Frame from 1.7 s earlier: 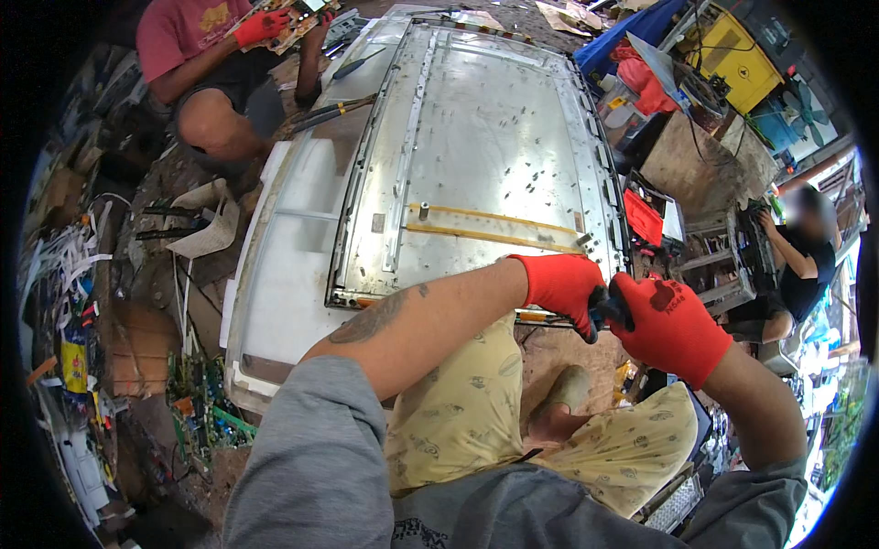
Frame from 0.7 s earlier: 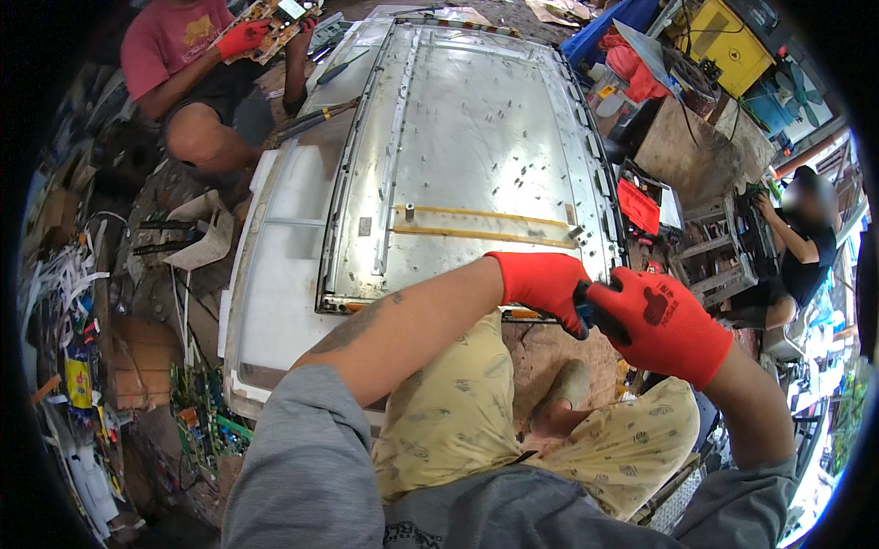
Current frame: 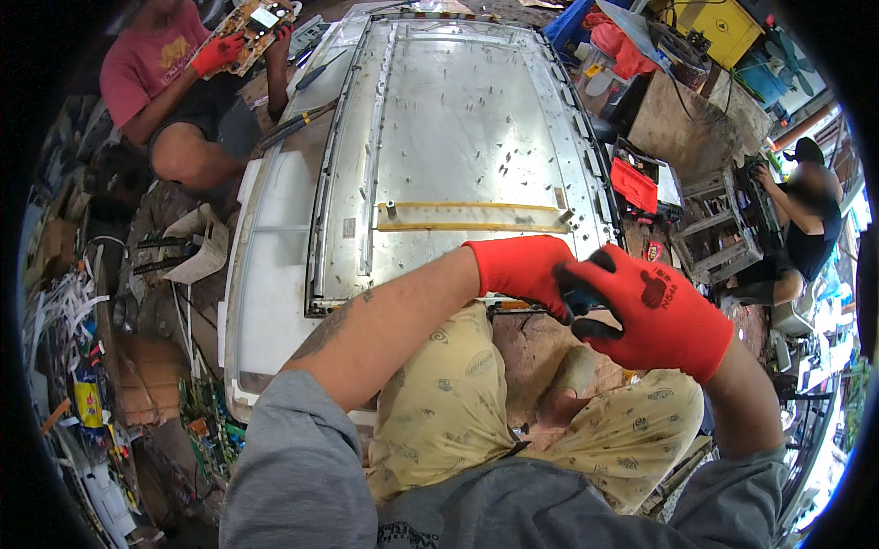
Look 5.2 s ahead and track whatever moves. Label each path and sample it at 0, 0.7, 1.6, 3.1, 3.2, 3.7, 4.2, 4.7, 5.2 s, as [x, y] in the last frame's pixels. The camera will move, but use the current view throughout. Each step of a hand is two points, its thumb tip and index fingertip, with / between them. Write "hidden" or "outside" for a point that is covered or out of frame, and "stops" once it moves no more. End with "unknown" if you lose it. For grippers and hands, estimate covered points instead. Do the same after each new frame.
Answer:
teal-handled screwdriver: [580, 296] [582, 299] [674, 234] [598, 229] [597, 229] [597, 220] [594, 223] stops
left hand: [564, 324]/[567, 298] [548, 319]/[551, 304] [530, 230]/[526, 203] [544, 233]/[534, 205] [545, 233]/[535, 204] [561, 231]/[552, 211] [548, 230]/[549, 211] [546, 229]/[547, 214] [552, 218]/[547, 210]
right hand: [594, 315]/[583, 280] [596, 324]/[590, 278] [699, 229]/[701, 207] [613, 259]/[622, 242] [612, 259]/[621, 241] [607, 254]/[620, 223] [605, 257]/[617, 231] [601, 256]/[610, 235] [608, 245]/[613, 222]

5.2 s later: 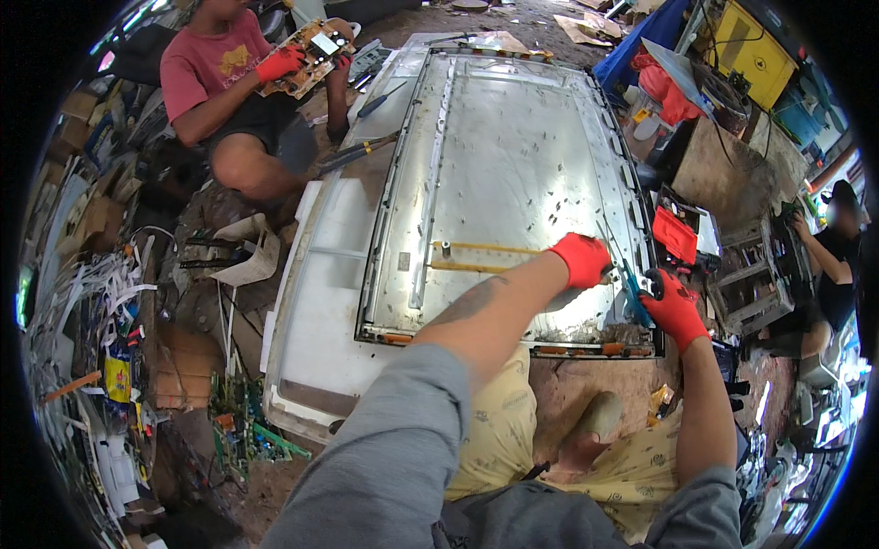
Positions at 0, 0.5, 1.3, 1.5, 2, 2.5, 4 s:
left hand: [594, 268]/[590, 259] [380, 140]/[363, 125] [370, 140]/[351, 123] [372, 140]/[353, 121] [375, 142]/[359, 123] [374, 143]/[358, 127] [368, 67]/[368, 62]
right hand: [644, 296]/[651, 274] [700, 329]/[698, 309] [695, 348]/[692, 332] [695, 349]/[692, 333] [693, 349]/[688, 334] [692, 348]/[687, 334] [707, 312]/[710, 291]

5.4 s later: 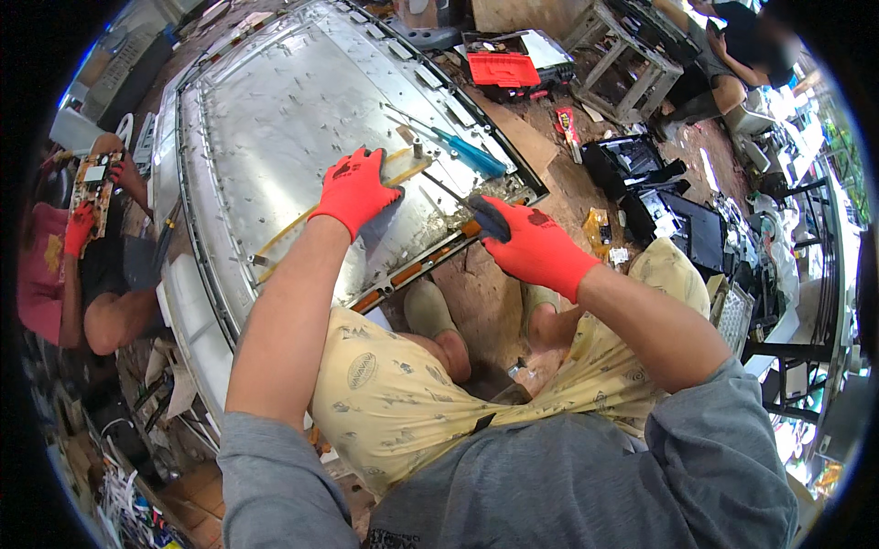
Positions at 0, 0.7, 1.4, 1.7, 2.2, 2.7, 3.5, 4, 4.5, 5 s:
dark blue-handled screwdriver: [474, 209] [486, 179] [507, 142] [500, 140] [483, 174] [468, 191] [469, 164] [458, 175] [443, 156] [405, 141]
left hand: [397, 190]/[380, 160] [402, 185]/[386, 167] [403, 183]/[384, 161] [399, 185]/[384, 164] [398, 187]/[385, 158] [399, 183]/[385, 157] [393, 175]/[389, 166] [398, 175]/[385, 163] [393, 172]/[387, 165] [389, 163]/[380, 161]
right hand: [489, 239]/[485, 203] [500, 198]/[487, 177] [507, 145]/[504, 125] [492, 143]/[488, 119] [463, 180]/[474, 173] [456, 213]/[445, 193] [461, 178]/[456, 165] [458, 200]/[454, 176] [438, 175]/[436, 161] [446, 165]/[447, 155]

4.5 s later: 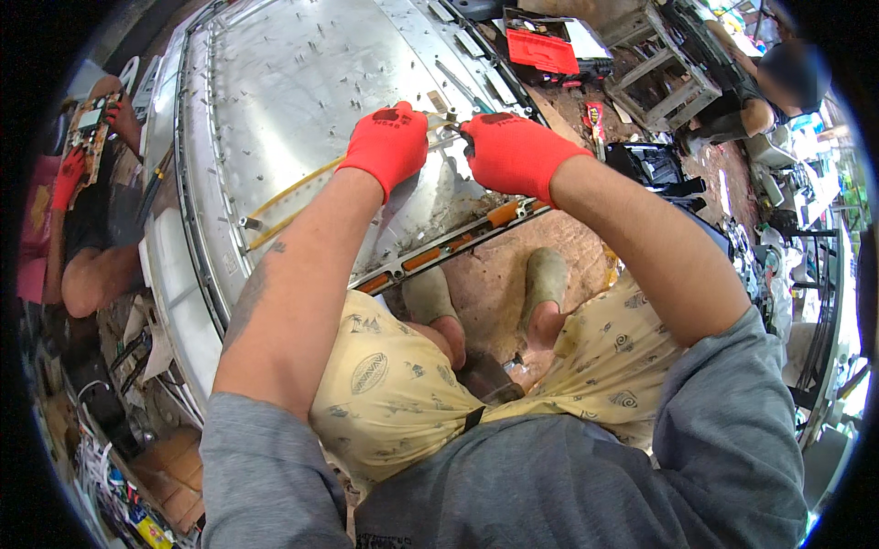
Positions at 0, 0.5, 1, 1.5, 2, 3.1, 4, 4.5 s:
dark blue-handled screwdriver: [461, 129] [441, 115] [462, 131] [464, 135] [462, 133] [468, 132] [463, 144] hidden
yellow-edged translucent strip: [319, 184] [287, 196] [309, 183] [281, 200] [381, 145] hidden [89, 273] [258, 105]
left hand: [415, 141]/[409, 132] [412, 130]/[402, 126] [421, 132]/[410, 110] [444, 139]/[427, 109] [445, 109]/[424, 105] [198, 73]/[206, 51] unknown
right hand: [470, 153]/[468, 137] [480, 143]/[482, 133] [467, 155]/[467, 140] [474, 160]/[471, 141] [477, 157]/[474, 145] [479, 153]/[477, 139] [473, 161]/[476, 129] [389, 191]/[382, 55]

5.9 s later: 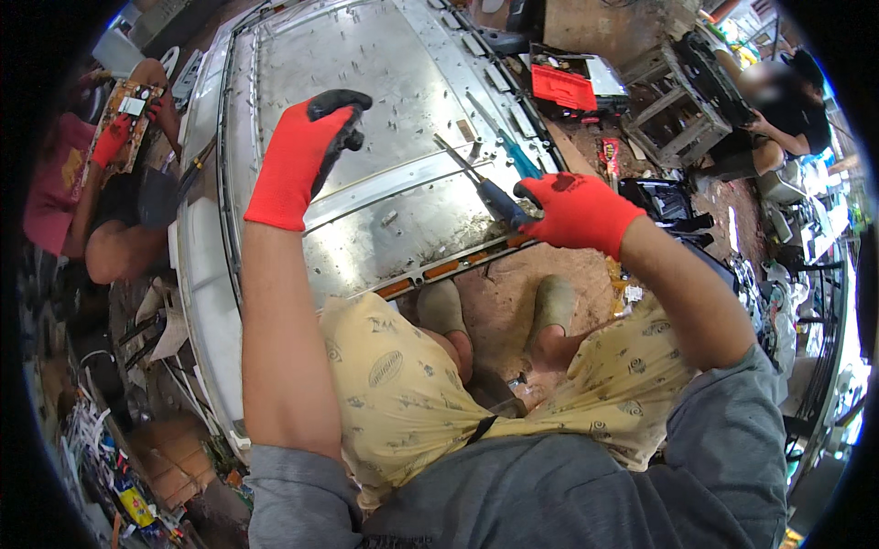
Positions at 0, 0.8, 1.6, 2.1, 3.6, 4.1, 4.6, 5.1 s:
dark blue-handled screwdriver: [486, 188] [498, 155] [484, 205] [481, 215] [488, 236] [470, 226] [474, 225] [468, 234]
left hand: [349, 106]/[366, 101] [345, 175]/[357, 148] [468, 257]/[494, 237] [472, 259]/[498, 242] [467, 261]/[497, 240] [467, 265]/[485, 248] [466, 265]/[481, 249] [464, 264]/[482, 235]
right hand: [526, 226]/[534, 199] [543, 176]/[552, 150] [531, 242]/[532, 186] [530, 253]/[525, 197] [554, 276]/[518, 242] [521, 261]/[475, 211] [536, 254]/[492, 222] [507, 269]/[465, 230]

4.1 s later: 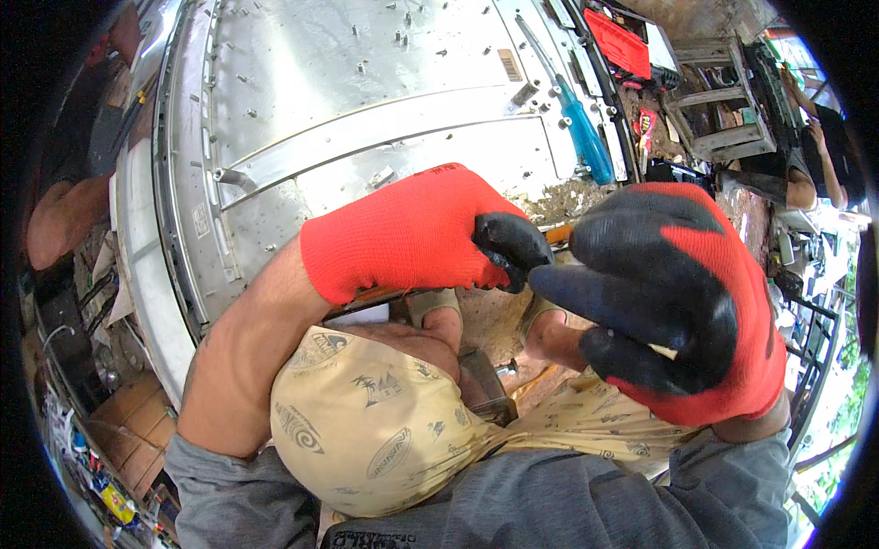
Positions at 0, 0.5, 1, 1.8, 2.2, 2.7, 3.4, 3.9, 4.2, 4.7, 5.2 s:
teal-handled screwdriver: [571, 106] [571, 106] [571, 106] [567, 103] [601, 97] [663, 80] [593, 255] [578, 265] [576, 264] [565, 284] [551, 280]
dark blue-handled screwdriver: [556, 284] [552, 266] [528, 265] [271, 62] [217, 66] [172, 102] [186, 90] stops
left hand: [498, 281]/[527, 258] [496, 282]/[518, 254] [496, 283]/[529, 240] [245, 106]/[235, 104] [194, 104]/[188, 105] [164, 124]/[154, 129] [496, 252]/[525, 230] [502, 260]/[537, 236] [504, 258]/[536, 236] [500, 275]/[539, 251] [517, 287]/[551, 247]
right hand: [603, 330]/[571, 254] [622, 318]/[586, 270] [580, 342]/[545, 289] [588, 158]/[605, 109] [622, 130]/[632, 121] [756, 137]/[757, 91] [645, 282]/[646, 229] [640, 304]/[650, 254] [638, 305]/[648, 254] [617, 356]/[621, 325] [581, 371]/[605, 287]

